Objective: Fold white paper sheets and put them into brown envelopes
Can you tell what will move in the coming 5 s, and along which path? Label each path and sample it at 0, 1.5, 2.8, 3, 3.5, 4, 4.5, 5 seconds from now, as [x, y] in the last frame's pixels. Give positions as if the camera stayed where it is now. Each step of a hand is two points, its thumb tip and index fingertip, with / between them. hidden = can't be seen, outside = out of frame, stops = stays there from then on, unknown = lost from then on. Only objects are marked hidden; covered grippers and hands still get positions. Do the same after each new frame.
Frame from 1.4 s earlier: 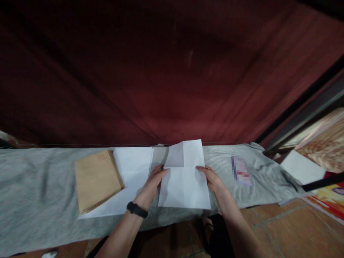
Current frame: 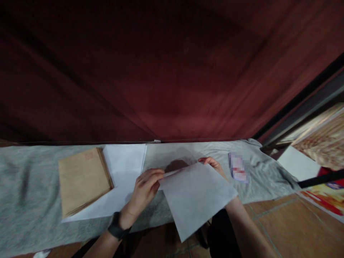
white paper sheet: [191, 188] [175, 179] [176, 181] [175, 179] [176, 172] [175, 169] [175, 166] [174, 164]
left hand: [157, 180]/[164, 180] [149, 182]/[163, 177] [153, 226]/[168, 196] [154, 217]/[167, 198] [159, 186]/[158, 190] [157, 179]/[154, 186] [157, 173]/[155, 176] [157, 166]/[155, 169]
right hand: [203, 169]/[206, 167] [194, 197]/[184, 186] [198, 198]/[193, 196] [199, 195]/[195, 196] [198, 181]/[196, 188] [195, 177]/[196, 183] [193, 171]/[194, 176] [192, 165]/[194, 168]

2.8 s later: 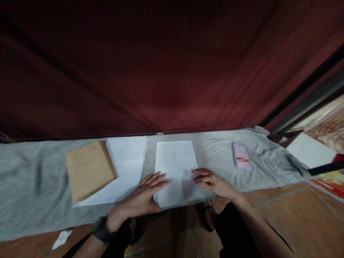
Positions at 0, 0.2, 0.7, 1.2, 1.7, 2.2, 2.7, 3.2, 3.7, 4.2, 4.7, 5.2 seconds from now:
white paper sheet: [176, 171] [176, 168] [177, 162] [175, 159] [176, 157] [175, 155] stops
left hand: [155, 212]/[169, 184] [156, 204]/[168, 186] [159, 175]/[159, 179] [157, 170]/[155, 176] [158, 163]/[157, 167] [158, 157]/[156, 160] [158, 153]/[156, 156] [158, 152]/[155, 153] [159, 152]/[156, 152] [167, 150]/[166, 146] [170, 154]/[167, 145] [167, 155]/[164, 146]
right hand: [199, 186]/[194, 184] [199, 183]/[196, 185] [198, 171]/[197, 177] [196, 166]/[197, 173] [194, 161]/[196, 166] [193, 155]/[195, 158] [193, 151]/[196, 154] [192, 149]/[196, 150] [183, 149]/[185, 143] [176, 156]/[176, 147] [178, 155]/[178, 146] [178, 150]/[178, 142]

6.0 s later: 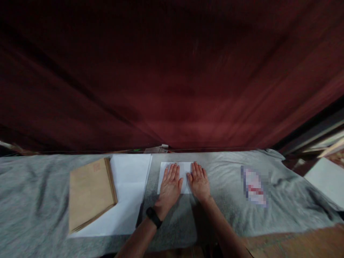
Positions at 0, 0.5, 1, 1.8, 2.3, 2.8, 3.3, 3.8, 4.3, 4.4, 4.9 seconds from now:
white paper sheet: [181, 177] [180, 177] [179, 176] [178, 177] [182, 158] [181, 177] [178, 182] stops
left hand: [180, 178]/[179, 166] [171, 178]/[167, 166] [167, 179]/[164, 167] unknown
right hand: [190, 174]/[193, 164] [190, 174]/[193, 164] [175, 178]/[179, 167] [184, 176]/[189, 166] [190, 173]/[186, 163] [199, 173]/[199, 167] [176, 182]/[176, 170] [179, 185]/[176, 171] [186, 178]/[189, 167] [188, 178]/[191, 167] [189, 177]/[191, 166]

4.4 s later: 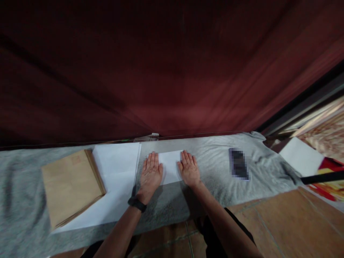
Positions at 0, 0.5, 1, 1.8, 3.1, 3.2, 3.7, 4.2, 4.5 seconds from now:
left hand: [160, 166]/[157, 155] [158, 166]/[155, 155] [158, 166]/[154, 156] [163, 169]/[159, 158] [160, 175]/[164, 161] [160, 175]/[164, 162] [160, 172]/[162, 161] [170, 168]/[169, 157] [173, 168]/[168, 158]
right hand: [179, 163]/[182, 153] [180, 162]/[182, 152] [172, 168]/[173, 156] [173, 167]/[174, 156] [169, 174]/[168, 163] [171, 173]/[170, 162] [182, 167]/[185, 156] [173, 170]/[169, 160] [174, 170]/[170, 159]

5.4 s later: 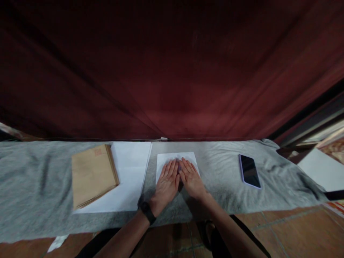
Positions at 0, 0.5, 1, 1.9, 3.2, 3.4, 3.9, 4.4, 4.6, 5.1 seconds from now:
white paper sheet: [177, 167] [177, 167] [178, 165] [178, 148] [180, 169] stops
left hand: [176, 175]/[176, 163] [173, 178]/[170, 165] [177, 178]/[172, 164] [173, 159]/[177, 155] [162, 176]/[162, 169] [173, 175]/[172, 166] [183, 179]/[178, 165] [172, 173]/[167, 163] [178, 170]/[178, 159] [176, 168]/[176, 158]
right hand: [183, 172]/[181, 161] [190, 169]/[192, 160] [194, 161]/[195, 164] [200, 155]/[195, 153] [197, 170]/[196, 165] [184, 177]/[181, 166] [184, 181]/[181, 168] [194, 174]/[195, 164] [187, 171]/[187, 161] [184, 169]/[184, 159]

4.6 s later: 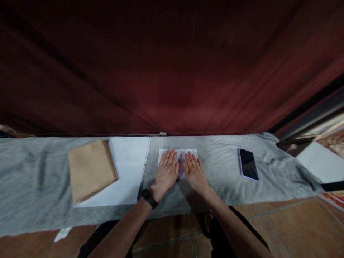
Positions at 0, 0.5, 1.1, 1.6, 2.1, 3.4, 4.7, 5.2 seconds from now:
left hand: [176, 165]/[176, 154] [174, 163]/[174, 153] [167, 164]/[164, 153] [175, 173]/[175, 160] [178, 180]/[178, 166] [178, 169]/[179, 158] [168, 166]/[164, 154] [166, 166]/[161, 155]
right hand: [185, 165]/[186, 156] [183, 164]/[183, 154] [190, 164]/[192, 154] [187, 171]/[187, 159] [188, 175]/[188, 163] [182, 169]/[180, 159] [200, 163]/[201, 155] [198, 163]/[199, 163]

